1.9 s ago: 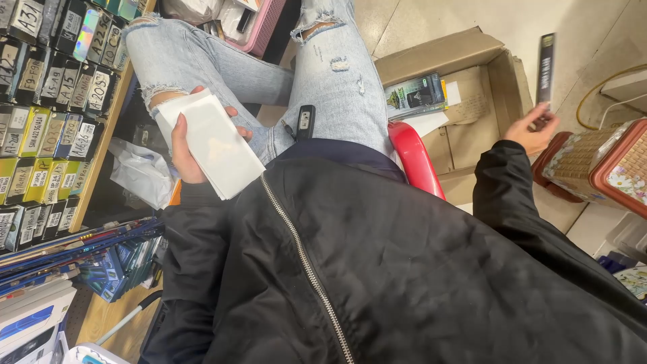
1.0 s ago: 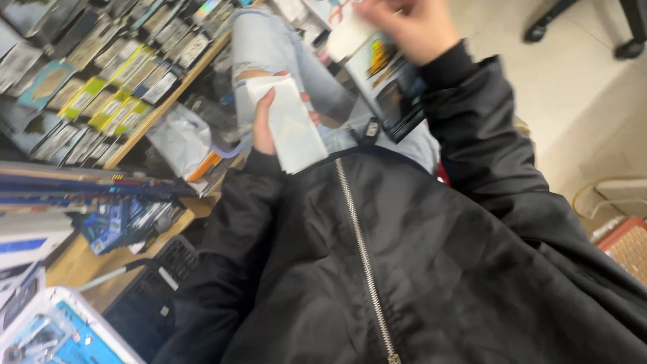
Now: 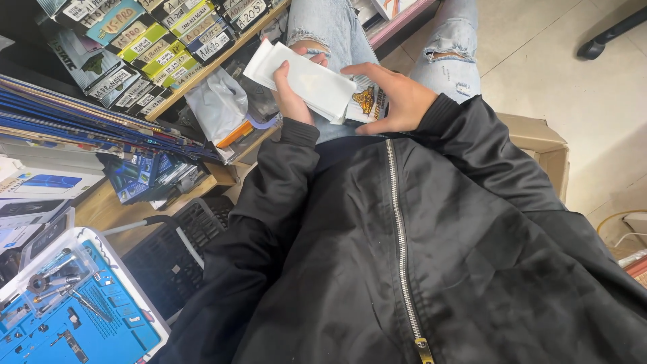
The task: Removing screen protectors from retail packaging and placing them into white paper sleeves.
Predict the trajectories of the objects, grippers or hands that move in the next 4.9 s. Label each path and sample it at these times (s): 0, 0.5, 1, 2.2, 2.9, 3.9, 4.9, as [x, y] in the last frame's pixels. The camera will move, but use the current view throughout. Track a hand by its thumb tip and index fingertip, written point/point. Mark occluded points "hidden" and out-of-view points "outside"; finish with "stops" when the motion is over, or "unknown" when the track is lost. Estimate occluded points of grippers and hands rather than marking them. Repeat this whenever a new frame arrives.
stack of white paper sleeves: [302, 82] [301, 81] [325, 61] [349, 55] [355, 57] hidden hidden
anti-static screen protector box: [372, 103] [372, 100] [374, 83] [378, 74] [380, 70] [375, 73] [378, 67]
left hand: [286, 63]/[305, 52] [288, 64]/[299, 53] [324, 59]/[315, 43] [344, 67]/[341, 65] [346, 68]/[353, 89] [347, 70]/[354, 56] [353, 73]/[359, 58]
right hand: [359, 132]/[344, 73] [357, 129]/[344, 70] [352, 111]/[354, 44] [353, 100]/[367, 30] [354, 99]/[368, 28] [354, 104]/[365, 31] [357, 94]/[369, 29]

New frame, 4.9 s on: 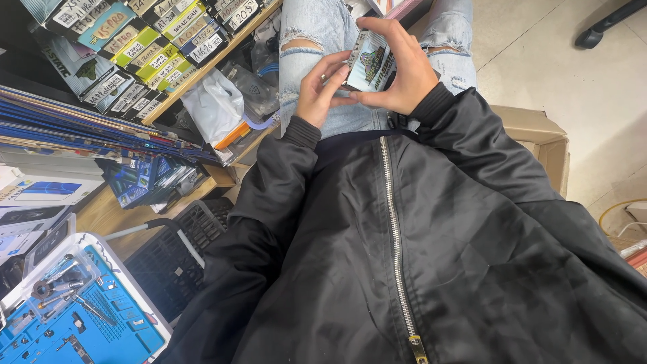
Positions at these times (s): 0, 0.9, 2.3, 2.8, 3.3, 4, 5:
anti-static screen protector box: [372, 64] [373, 76] [368, 29] [472, 135] [521, 186] [480, 175] hidden
left hand: [347, 70]/[353, 55] [353, 73]/[359, 69] [333, 60]/[332, 51] [347, 60]/[352, 53] [347, 61]/[353, 53] [350, 62]/[354, 53] [174, 65]/[178, 57]
right hand: [351, 92]/[361, 26] [345, 102]/[361, 56] [384, 34]/[380, 31] unknown

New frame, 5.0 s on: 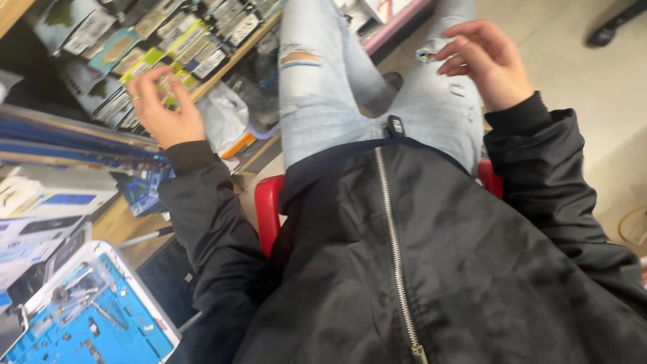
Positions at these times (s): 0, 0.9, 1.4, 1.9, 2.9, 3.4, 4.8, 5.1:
anti-static box with handwritten label: [101, 93] [86, 82] [92, 83] [100, 99] [283, 107] [349, 48] [368, 76] [376, 74]
left hand: [172, 81]/[175, 74] [133, 110]/[109, 82] [140, 114]/[125, 95] [132, 123]/[121, 106] [250, 115]/[250, 91] [382, 79]/[305, 22] [357, 110]/[339, 57] [374, 101]/[354, 42]
right hand: [459, 41]/[448, 38] [382, 88]/[378, 94] [383, 89]/[379, 93] [384, 88]/[381, 93] [331, 121]/[331, 65] [353, 98]/[356, 73] [408, 54]/[398, 41] [410, 47]/[395, 55]

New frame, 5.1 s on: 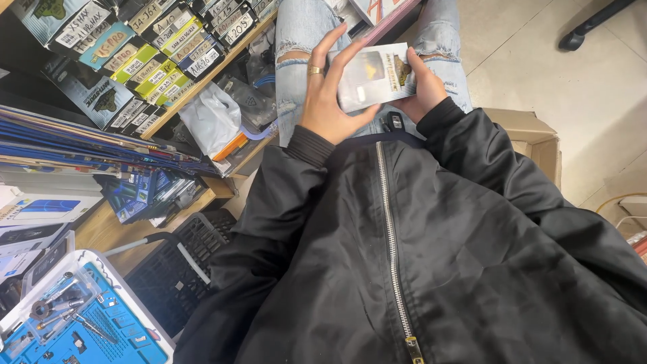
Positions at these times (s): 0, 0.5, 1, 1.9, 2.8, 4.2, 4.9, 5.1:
anti-static box with handwritten label: [375, 76] [380, 101] [366, 84] [314, 100] [335, 144] [511, 174] hidden hidden
stack of white paper sleeves: hidden hidden hidden [395, 47] [321, 56] [299, 55] [344, 61] [364, 56]
left hand: [376, 101]/[360, 43] [427, 130]/[385, 51] [405, 105]/[351, 42] [282, 70]/[308, 60] [310, 62]/[306, 57] [286, 61]/[280, 55] [337, 76]/[333, 63] [316, 72]/[350, 72]
right hand: [407, 50]/[391, 58] [385, 54]/[358, 72] [381, 63]/[361, 79] [432, 35]/[415, 38] [359, 108]/[349, 100] [528, 148]/[531, 151] [376, 43]/[369, 42] [398, 28]/[385, 34]

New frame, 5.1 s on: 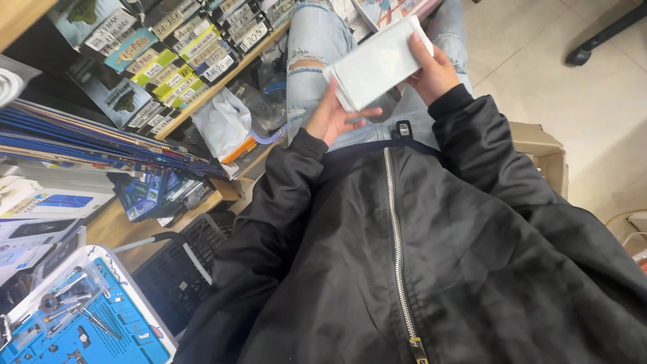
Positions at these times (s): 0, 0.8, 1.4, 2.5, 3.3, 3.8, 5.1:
stack of white paper sleeves: [379, 64] [353, 101] [350, 90] [355, 130] [355, 131] [355, 132] [366, 121]
single white paper sleeve: hidden [376, 97] [409, 61] [382, 83] [382, 90] [384, 89] [380, 66]
left hand: [333, 78]/[364, 79] [360, 89]/[365, 86] [338, 83]/[343, 78] [371, 100]/[371, 90] [373, 103]/[374, 97] [374, 107]/[374, 97] [365, 79]/[368, 79]
right hand: [413, 38]/[399, 43] [380, 64]/[384, 59] [432, 30]/[433, 32] [419, 30]/[416, 49] [398, 51]/[404, 49] [407, 43]/[410, 52] outside

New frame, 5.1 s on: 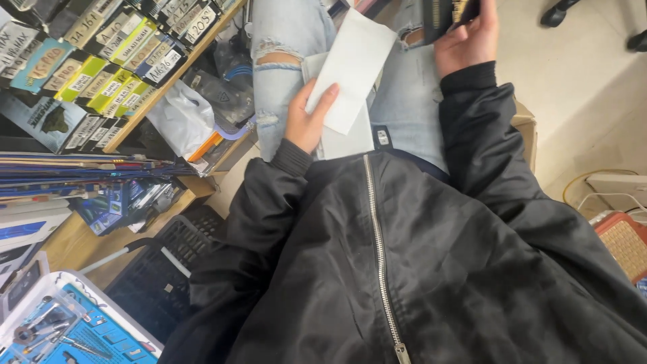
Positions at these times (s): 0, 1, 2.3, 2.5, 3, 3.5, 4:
stack of white paper sleeves: [339, 131] [366, 161] [351, 142] [352, 145] stops
single white paper sleeve: [351, 71] [395, 93] [349, 69] [347, 69] [350, 75] [340, 69] [340, 73]
black Super Glass screen protector: [448, 14] [503, 11] [388, 60] [384, 61] [383, 68] [377, 59] [379, 63]
left hand: [335, 88]/[338, 82] [366, 122]/[369, 116] [340, 96]/[350, 82] [329, 93]/[340, 106] [348, 105]/[358, 102] [345, 102]/[353, 92] [344, 101]/[354, 103]
right hand: outside outside/[514, 10] [425, 12]/[415, 35] [415, 14]/[412, 43] [403, 26]/outside [373, 78]/[359, 39] [374, 99]/[348, 88]

